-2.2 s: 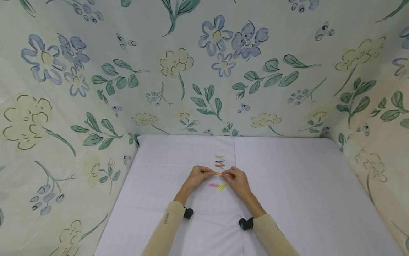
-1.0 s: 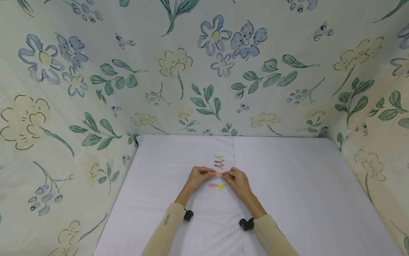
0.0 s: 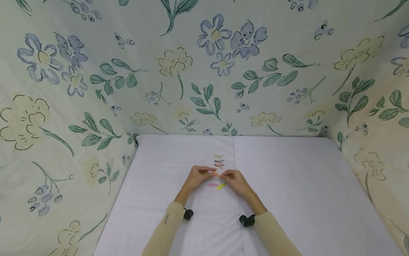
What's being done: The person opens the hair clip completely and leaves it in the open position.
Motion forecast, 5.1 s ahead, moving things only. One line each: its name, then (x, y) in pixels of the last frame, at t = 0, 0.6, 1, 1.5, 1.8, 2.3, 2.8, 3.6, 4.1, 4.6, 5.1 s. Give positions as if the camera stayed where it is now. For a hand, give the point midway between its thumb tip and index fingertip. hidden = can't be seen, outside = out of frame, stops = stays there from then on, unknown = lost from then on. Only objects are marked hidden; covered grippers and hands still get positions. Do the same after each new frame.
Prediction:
left hand: (219, 172) (218, 174) (219, 174) (218, 174) (219, 173) (219, 172) (218, 170) (218, 187) (221, 190) (220, 189) (220, 186)
right hand: (224, 178) (225, 177) (225, 177) (226, 174) (227, 173) (226, 173) (226, 172) (229, 187) stops

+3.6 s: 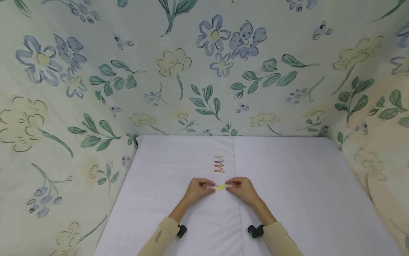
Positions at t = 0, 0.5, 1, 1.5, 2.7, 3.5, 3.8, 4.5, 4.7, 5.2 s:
yellow snap hair clip: (221, 188) (221, 189) (221, 189) (220, 188) (218, 182) stops

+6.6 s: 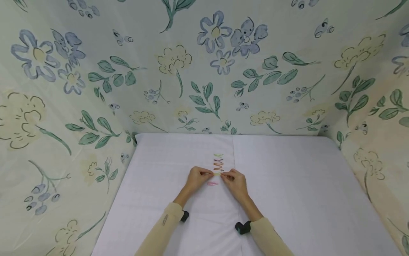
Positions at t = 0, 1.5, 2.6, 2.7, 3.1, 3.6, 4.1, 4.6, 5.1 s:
left hand: (217, 175) (214, 185) stops
right hand: (225, 176) (221, 186) (223, 186) stops

